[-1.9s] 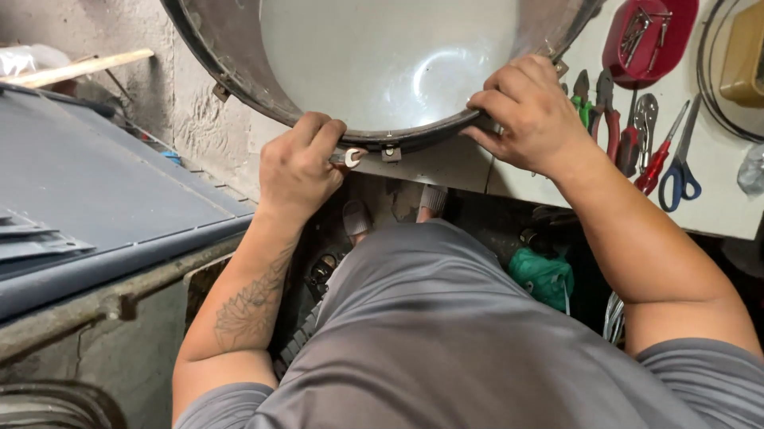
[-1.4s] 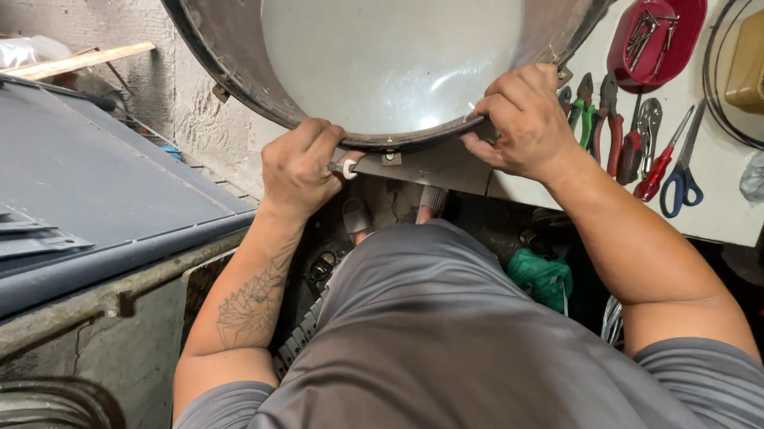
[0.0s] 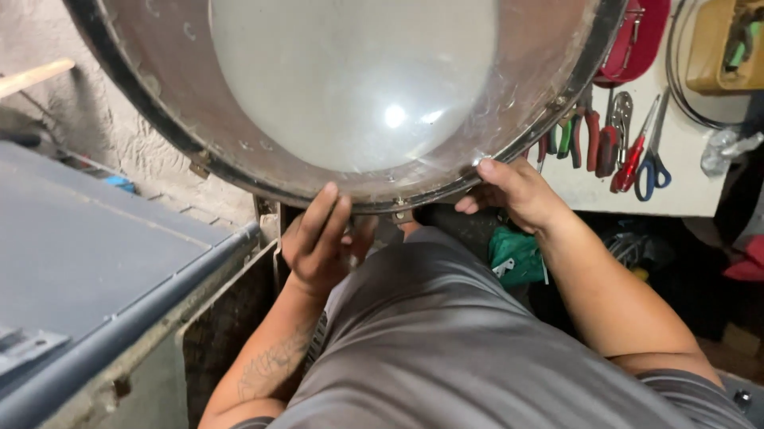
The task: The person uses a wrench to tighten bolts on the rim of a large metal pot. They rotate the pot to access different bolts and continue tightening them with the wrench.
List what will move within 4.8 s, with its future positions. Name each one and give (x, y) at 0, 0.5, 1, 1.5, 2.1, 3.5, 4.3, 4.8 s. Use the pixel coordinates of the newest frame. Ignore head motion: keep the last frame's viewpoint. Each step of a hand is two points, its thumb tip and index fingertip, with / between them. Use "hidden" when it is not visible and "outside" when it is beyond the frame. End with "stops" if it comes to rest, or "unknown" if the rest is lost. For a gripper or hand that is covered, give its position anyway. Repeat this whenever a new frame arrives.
large round metal pot: (349, 83) (324, 76) (324, 78) (338, 88) (377, 155) (404, 177) (417, 177) (417, 173)
silver combination wrench: hidden hidden hidden hidden (337, 233) (366, 236) (393, 226) (395, 229)
left hand: (368, 220)/(346, 204) (313, 193)/(311, 213) (320, 192)/(314, 196) (316, 189)/(310, 186) (349, 233)/(346, 224) (382, 243)/(378, 238) (412, 212)/(401, 226) (408, 218)/(403, 227)
right hand: (479, 163)/(464, 178) (486, 167)/(459, 166) (487, 165)/(470, 150) (484, 157)/(461, 142) (492, 177)/(443, 163) (494, 181)/(455, 164) (499, 186)/(456, 171) (500, 190)/(454, 165)

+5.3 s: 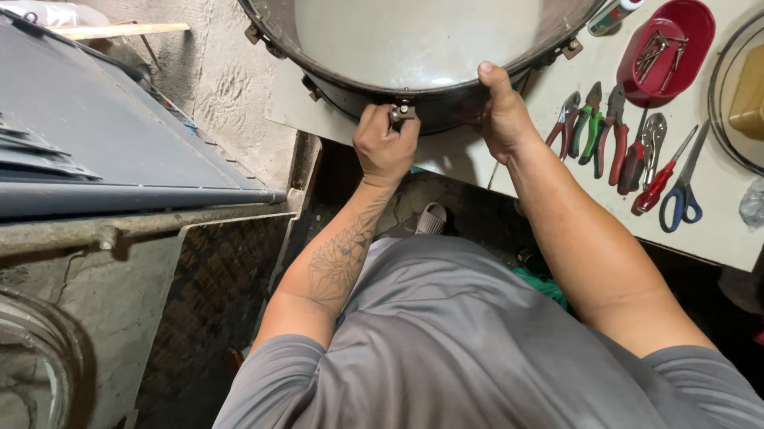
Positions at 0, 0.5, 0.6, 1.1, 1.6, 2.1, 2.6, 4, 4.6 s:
silver combination wrench: (394, 118) (406, 158) (418, 157) (430, 152) (378, 132) (438, 144) (391, 158) (431, 150) (398, 142)
left hand: (403, 117)/(398, 121) (403, 131)/(411, 137) (412, 131)/(418, 136) (416, 124)/(420, 132) (381, 129)/(378, 126) (423, 123)/(423, 136) (400, 130)/(398, 127) (418, 122)/(417, 130) (400, 138)/(401, 141)

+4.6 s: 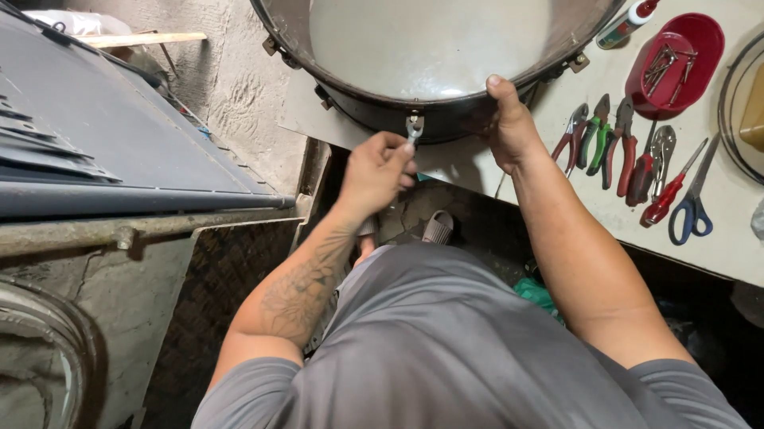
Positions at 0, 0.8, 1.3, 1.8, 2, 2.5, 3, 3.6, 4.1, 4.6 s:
silver combination wrench: (407, 150) (450, 150) (458, 140) (395, 121) (386, 136) (431, 164) (451, 147) (399, 126) (410, 165) (454, 151)
left hand: (409, 147)/(410, 149) (429, 128)/(431, 141) (431, 120)/(435, 131) (390, 130)/(377, 136) (398, 142)/(396, 138) (424, 132)/(434, 140) (431, 125)/(443, 130) (402, 133)/(402, 142) (412, 143)/(418, 150) (436, 129)/(442, 138)

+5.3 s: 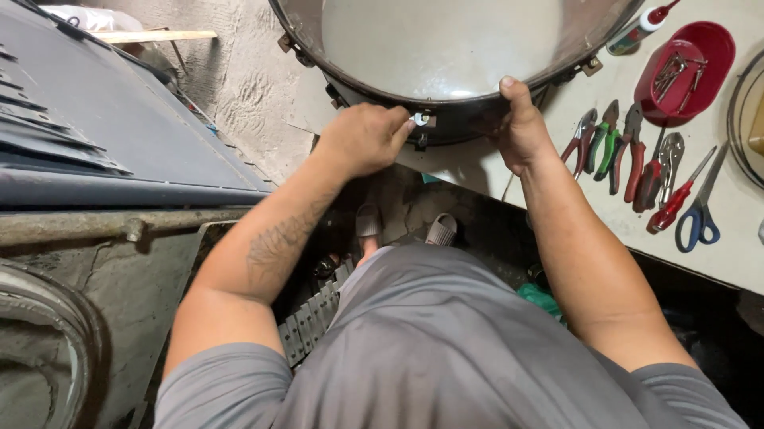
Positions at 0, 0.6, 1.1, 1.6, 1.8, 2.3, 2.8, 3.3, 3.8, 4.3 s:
large round metal pot: (444, 58) (443, 56) (442, 56) (443, 53) (439, 48) (429, 38) (422, 30) (419, 38) (415, 29) (423, 48)
silver combination wrench: (411, 120) (453, 159) (447, 161) (400, 131) (331, 116) (312, 81) (314, 85) (307, 74) (305, 73) (375, 141)
left hand: (409, 125)/(390, 133) (443, 132)/(447, 141) (437, 131)/(445, 138) (401, 138)/(382, 137) (355, 112)/(341, 132) (351, 60)/(338, 93) (347, 65)/(341, 94) (354, 71)/(347, 95) (350, 74)/(343, 98) (373, 144)/(378, 147)
right hand: (505, 81)/(481, 80) (504, 82)/(476, 85) (504, 82)/(478, 86) (504, 65)/(479, 85) (505, 61)/(478, 83) (509, 58)/(474, 89) (479, 79)/(442, 109) (471, 129)/(458, 137) (466, 119)/(450, 125) (458, 86)/(445, 98)

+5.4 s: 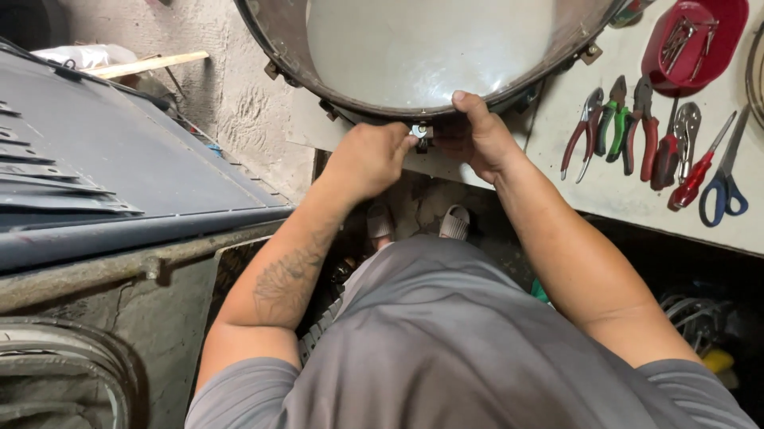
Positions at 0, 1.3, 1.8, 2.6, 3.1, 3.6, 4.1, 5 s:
silver combination wrench: (411, 133) (412, 144) (427, 179) (467, 151) (411, 139) (418, 177) (456, 164) (407, 131)
left hand: (412, 138)/(407, 144) (414, 143)/(419, 146) (422, 153)/(430, 153) (435, 131)/(450, 134) (415, 140)/(419, 152) (418, 157)/(423, 156) (439, 143)/(445, 143) (407, 141)/(400, 135)
right hand: (455, 87)/(444, 109) (454, 86)/(443, 110) (453, 88)/(443, 111) (457, 103)/(450, 124) (452, 93)/(444, 114) (455, 88)/(446, 108) (458, 103)/(440, 119) (455, 88)/(442, 111)

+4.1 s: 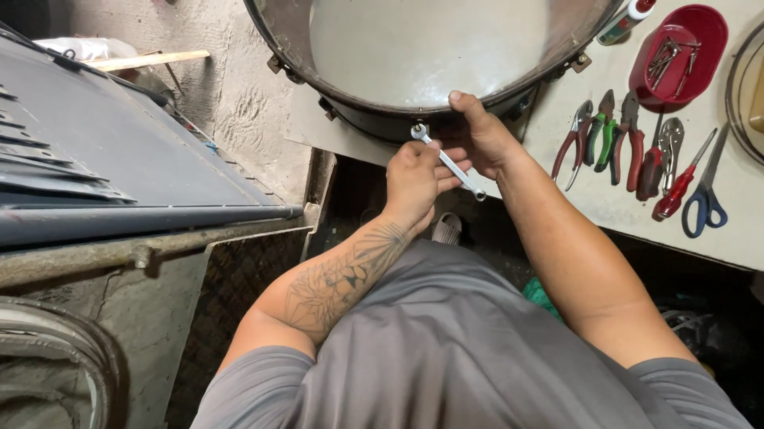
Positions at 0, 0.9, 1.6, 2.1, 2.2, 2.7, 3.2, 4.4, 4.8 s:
silver combination wrench: (450, 163) (403, 129) (456, 155) (404, 128) (401, 136) (445, 168) (460, 150) (426, 176) (460, 152)
left hand: (434, 142)/(440, 143) (403, 139)/(397, 134) (438, 138)/(448, 140) (404, 135)/(392, 140) (402, 141)/(392, 140) (432, 144)/(441, 144) (438, 132)/(449, 134) (423, 151)/(428, 151) (437, 134)/(448, 135)
right hand: (454, 104)/(436, 121) (450, 87)/(438, 113) (452, 105)/(433, 121) (452, 91)/(441, 112) (453, 90)/(441, 112) (454, 97)/(436, 116) (450, 99)/(442, 124) (449, 89)/(435, 110) (454, 109)/(435, 127)

